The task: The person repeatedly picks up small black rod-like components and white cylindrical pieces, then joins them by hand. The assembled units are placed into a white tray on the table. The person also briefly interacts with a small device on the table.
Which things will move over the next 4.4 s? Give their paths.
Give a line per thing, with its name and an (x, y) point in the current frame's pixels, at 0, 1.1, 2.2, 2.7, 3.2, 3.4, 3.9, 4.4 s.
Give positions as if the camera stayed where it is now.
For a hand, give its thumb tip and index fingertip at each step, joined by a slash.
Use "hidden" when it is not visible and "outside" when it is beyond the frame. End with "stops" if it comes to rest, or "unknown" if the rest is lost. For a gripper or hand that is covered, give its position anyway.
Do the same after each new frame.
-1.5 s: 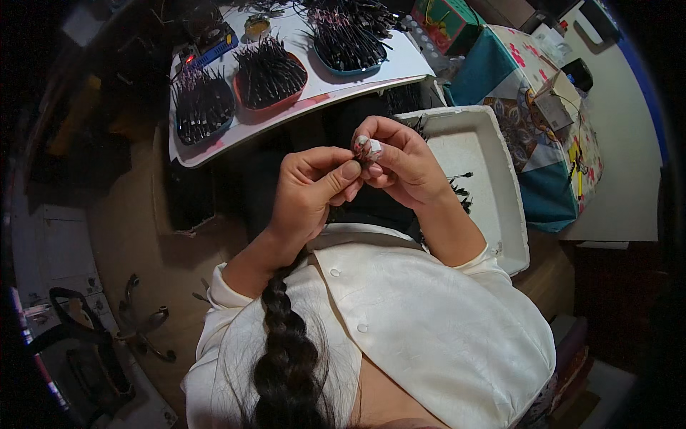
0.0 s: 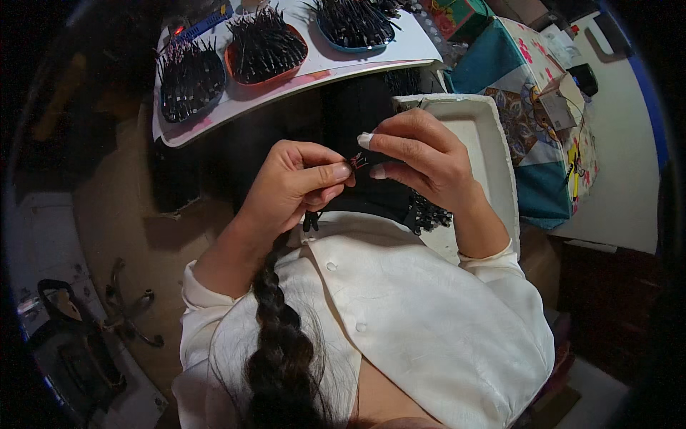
black multi-connector cable bundle: (353, 165) (364, 168) (341, 177) (357, 193) (350, 193) (351, 196) (339, 162) (307, 106)
left hand: (346, 167)/(351, 179) (357, 178)/(362, 167) (322, 177)/(339, 175) (341, 197)/(349, 190) (342, 195)/(358, 190) (340, 201)/(350, 192) (330, 167)/(337, 160) (297, 115)/(297, 100)
right hand: (379, 173)/(372, 143) (377, 175)/(382, 160) (367, 183)/(365, 164) (374, 182)/(365, 192) (361, 194)/(366, 182) (361, 197)/(364, 186) (351, 168)/(354, 153) (337, 117)/(331, 115)

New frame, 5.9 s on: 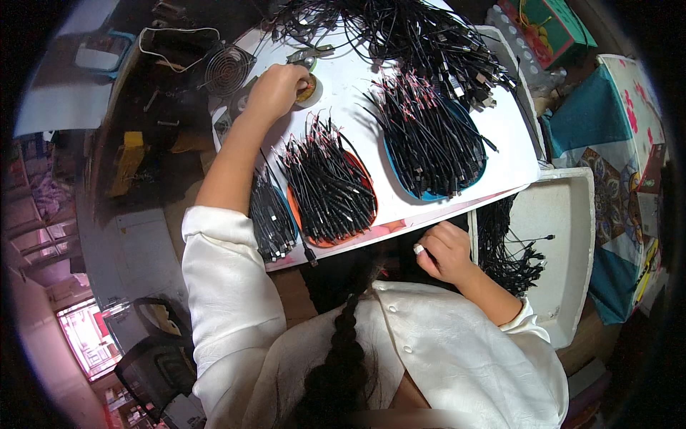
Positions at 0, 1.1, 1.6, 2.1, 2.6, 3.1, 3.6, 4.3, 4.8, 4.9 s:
black multi-connector cable bundle: (281, 191) (227, 159) (328, 175) (443, 200) (521, 223) hidden hidden hidden hidden hidden
short black cable with connector: hidden hidden hidden hidden hidden hidden hidden (277, 275) (338, 259) (344, 261)
left hand: (303, 83)/(304, 80) (240, 106)/(234, 106) (208, 100)/(204, 93) unknown
right hand: (420, 248)/(424, 246) (419, 244)/(424, 242) (421, 245)/(425, 241) outside (518, 238)/(521, 238) (430, 225)/(439, 226) (352, 172)/(366, 166) (352, 171)/(365, 163) (399, 241)/(411, 237) (399, 248)/(410, 244)

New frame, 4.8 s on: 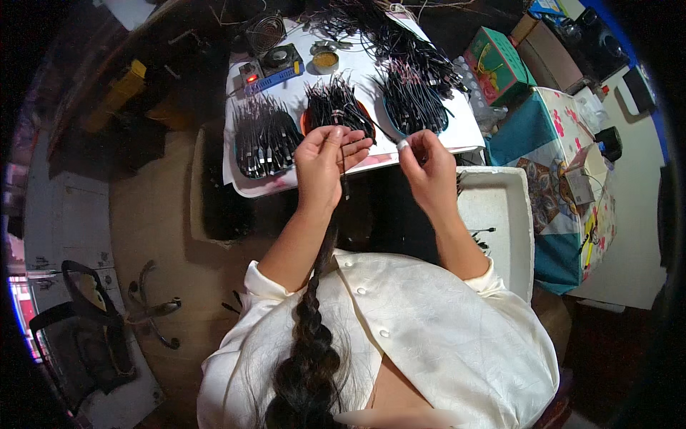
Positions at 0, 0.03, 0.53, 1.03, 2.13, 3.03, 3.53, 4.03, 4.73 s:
short black cable with connector: (343, 166) (348, 168) (302, 130) (300, 167) (399, 177) (423, 183) (395, 145) (363, 137) (392, 160)
short black cable with connector: (377, 127) (376, 126) (385, 156) (387, 141) hidden hidden hidden hidden hidden
left hand: (334, 128)/(345, 130) (340, 128)/(350, 130) (289, 110)/(300, 106) (289, 143)/(298, 139) (398, 160)/(405, 153) (418, 187)/(421, 175) (389, 150)/(389, 139) (358, 144)/(357, 133) (384, 156)/(395, 153)
right hand: (400, 143)/(406, 147) (401, 148)/(406, 151) (407, 151)/(404, 137) (391, 141)/(395, 135) (436, 176)/(422, 167) (443, 180)/(438, 167) (410, 144)/(411, 142) (389, 132)/(388, 125) (407, 155)/(406, 144)

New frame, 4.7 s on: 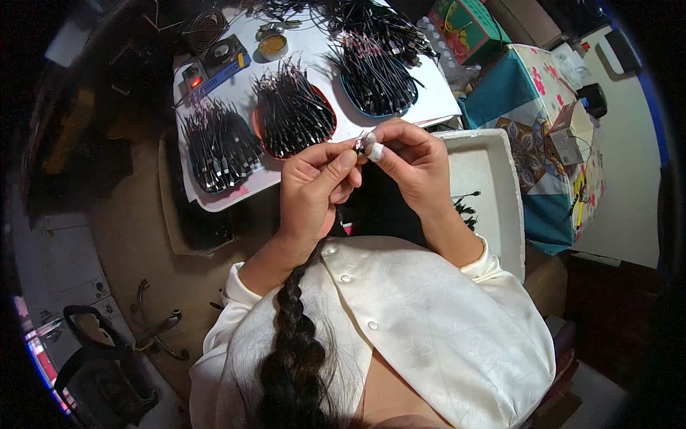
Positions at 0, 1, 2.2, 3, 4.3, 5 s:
short black cable with connector: (356, 157) (364, 150) (371, 162) (342, 169) (380, 110) (393, 150)
short black cable with connector: hidden hidden hidden (420, 78) (415, 103) hidden
left hand: (346, 155)/(359, 147) (362, 154)/(360, 141) (371, 167)/(374, 160) (347, 136)/(354, 137) (375, 65)/(383, 67) (390, 154)/(398, 148)
right hand: (373, 148)/(370, 134) (374, 155)/(384, 149) (383, 145)/(371, 150) (426, 91)/(435, 95) (424, 127)/(427, 121) (413, 151)/(408, 137)

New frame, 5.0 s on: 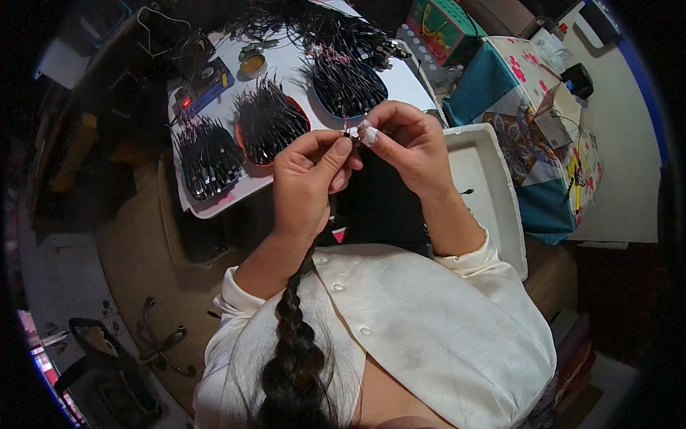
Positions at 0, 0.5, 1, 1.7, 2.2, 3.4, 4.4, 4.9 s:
short black cable with connector: (347, 139) (351, 144) (355, 149) (351, 158) (306, 162) (348, 189) (380, 166) (380, 169)
long black USB cable: hidden hidden hidden hidden (359, 31) (385, 151) hidden hidden
left hand: (344, 143)/(353, 138) (346, 146)/(353, 142) (354, 158)/(362, 154) (345, 158)/(354, 156) (305, 134)/(318, 136) (348, 163)/(359, 162) (375, 166)/(383, 164) (375, 170)/(385, 167)
right hand: (366, 137)/(361, 126) (362, 154)/(368, 145) (365, 142)/(361, 133) (354, 137)/(346, 143) (356, 31)/(368, 37) (410, 124)/(404, 116) (401, 168)/(397, 158) (399, 165)/(392, 160)

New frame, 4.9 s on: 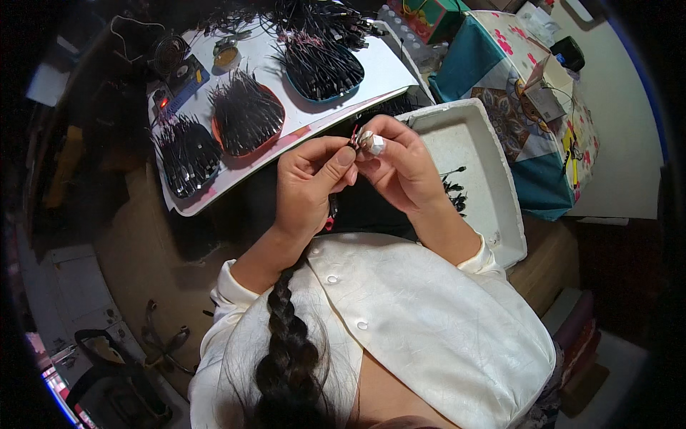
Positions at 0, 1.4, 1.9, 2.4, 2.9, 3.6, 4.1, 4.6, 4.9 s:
short black cable with connector: (353, 148) (346, 150) (326, 186) (329, 186) (335, 187) (339, 187) (328, 210) (321, 207) (328, 216)
left hand: (347, 150)/(358, 147) (340, 158)/(347, 156) (321, 188)/(325, 195) (321, 188)/(327, 195) (323, 199)/(320, 200) (327, 199)/(328, 191) (319, 214)/(331, 211) (308, 210)/(319, 203) (319, 217)/(329, 216)
right hand: (373, 143)/(365, 138) (365, 125)/(358, 144) (384, 128)/(381, 123) (346, 189)/(337, 171) (345, 185)/(343, 193) (350, 187)/(349, 191) (343, 210)/(333, 199) (350, 206)/(335, 185) (345, 215)/(340, 204)

